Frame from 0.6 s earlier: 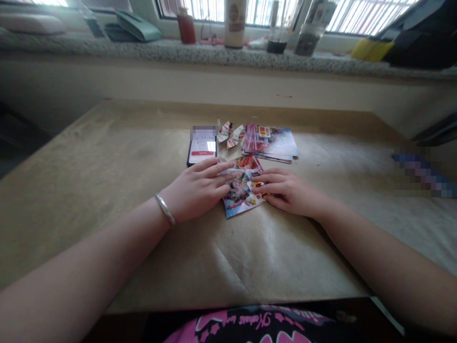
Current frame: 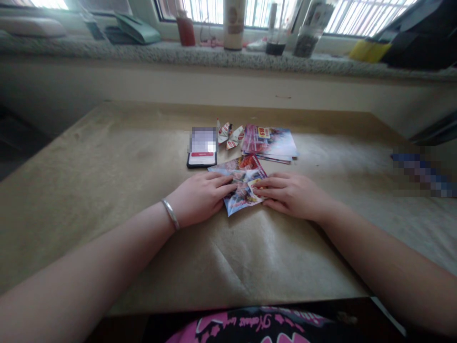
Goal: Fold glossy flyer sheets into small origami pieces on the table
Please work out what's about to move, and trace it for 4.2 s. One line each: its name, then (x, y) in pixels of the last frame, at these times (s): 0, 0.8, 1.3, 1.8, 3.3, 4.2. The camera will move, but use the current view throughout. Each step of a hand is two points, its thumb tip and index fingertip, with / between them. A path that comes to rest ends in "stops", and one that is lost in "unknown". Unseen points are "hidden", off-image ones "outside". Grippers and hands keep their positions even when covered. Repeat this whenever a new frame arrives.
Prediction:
colorful square flyer sheet: (241, 182) (247, 173) (249, 174) (250, 177) (247, 179) (246, 177)
left hand: (226, 197)/(238, 187) (223, 185)/(218, 186) (225, 181)/(226, 170) (221, 182)/(223, 176) (221, 181)/(227, 183) (229, 196)/(239, 193)
right hand: (264, 202)/(254, 194) (275, 186)/(271, 189) (261, 182)/(266, 177) (272, 183)/(272, 172) (277, 188)/(274, 192) (272, 193)/(264, 195)

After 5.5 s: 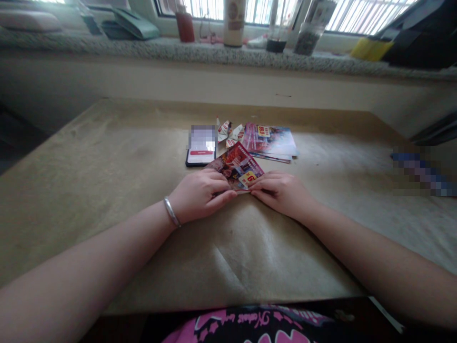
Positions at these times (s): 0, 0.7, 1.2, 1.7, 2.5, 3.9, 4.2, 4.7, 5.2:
left hand: (236, 195)/(229, 198) (227, 182)/(221, 183) (226, 182)/(217, 184) (231, 189)/(232, 185) stops
right hand: (254, 193)/(250, 195) (257, 188)/(252, 185) (256, 192)/(247, 189) (256, 193)/(245, 185) (258, 189)/(247, 185) (259, 188)/(247, 183) stops

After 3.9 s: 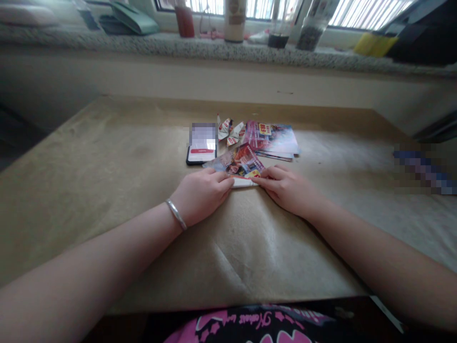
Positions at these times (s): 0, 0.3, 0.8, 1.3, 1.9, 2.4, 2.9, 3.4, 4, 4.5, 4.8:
left hand: (231, 189)/(231, 186) (231, 190)/(232, 187) (232, 189)/(234, 184) (234, 189)/(233, 185) (235, 190)/(238, 183) (242, 199)/(246, 181) stops
right hand: (262, 186)/(250, 181) (263, 186)/(251, 181) (262, 185)/(251, 180) (262, 187)/(252, 180) (265, 185)/(259, 185) (267, 185)/(259, 185) (270, 183)/(262, 184) (269, 186)/(259, 185) (272, 187)/(262, 187) (281, 185)/(270, 186) (284, 185)/(274, 187)

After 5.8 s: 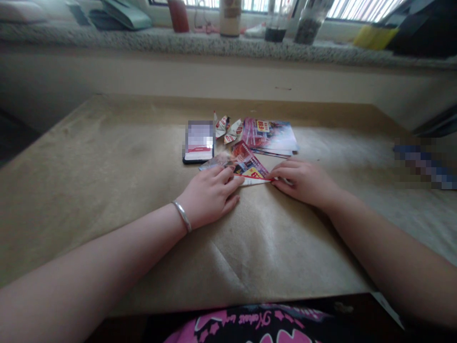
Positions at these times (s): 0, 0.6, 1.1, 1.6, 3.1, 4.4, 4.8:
right hand: (275, 182)/(267, 181) (274, 180)/(267, 181) (273, 180)/(268, 181) (270, 185)/(260, 184) (286, 182)/(278, 185) (272, 187)/(256, 187) (268, 189)/(252, 188)

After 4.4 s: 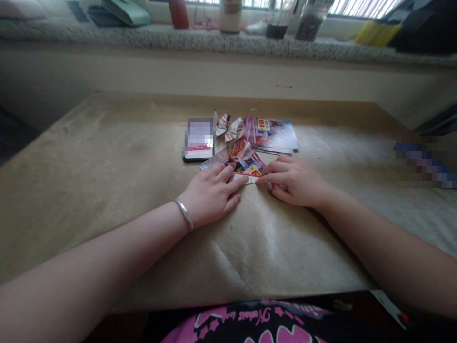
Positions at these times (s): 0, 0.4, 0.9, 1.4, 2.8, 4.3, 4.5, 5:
left hand: (242, 196)/(247, 179) (242, 196)/(247, 178) (239, 202)/(247, 182) (238, 201)/(249, 182) (226, 194)/(237, 190) (211, 193)/(222, 198) stops
right hand: (272, 185)/(257, 185) (269, 187)/(252, 186) (269, 188)/(252, 187) (267, 188)/(251, 186) (270, 189)/(253, 187) (273, 187)/(255, 187) (277, 184)/(260, 186) (292, 179)/(275, 185)

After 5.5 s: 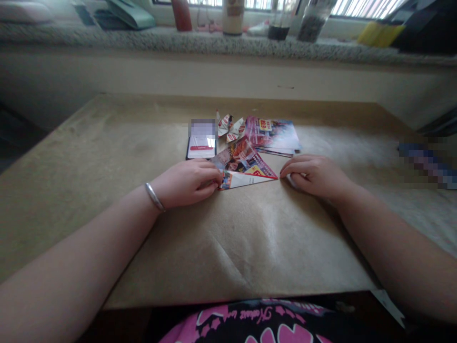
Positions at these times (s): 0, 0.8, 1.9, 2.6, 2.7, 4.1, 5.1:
colorful square flyer sheet: (241, 165) (255, 174) (247, 178) (249, 171) (249, 171) (263, 172) (259, 170)
left hand: (218, 186)/(220, 188) (230, 191)/(242, 196) (231, 192)/(242, 183) (232, 190)/(231, 185) (233, 191)/(233, 184) (230, 195)/(245, 176) (234, 199)/(248, 184)
right hand: (292, 175)/(281, 180) (279, 170)/(261, 160) (271, 176)/(261, 173) (267, 194)/(255, 180) (267, 191)/(254, 182) (272, 170)/(273, 177) (255, 177)/(258, 179)

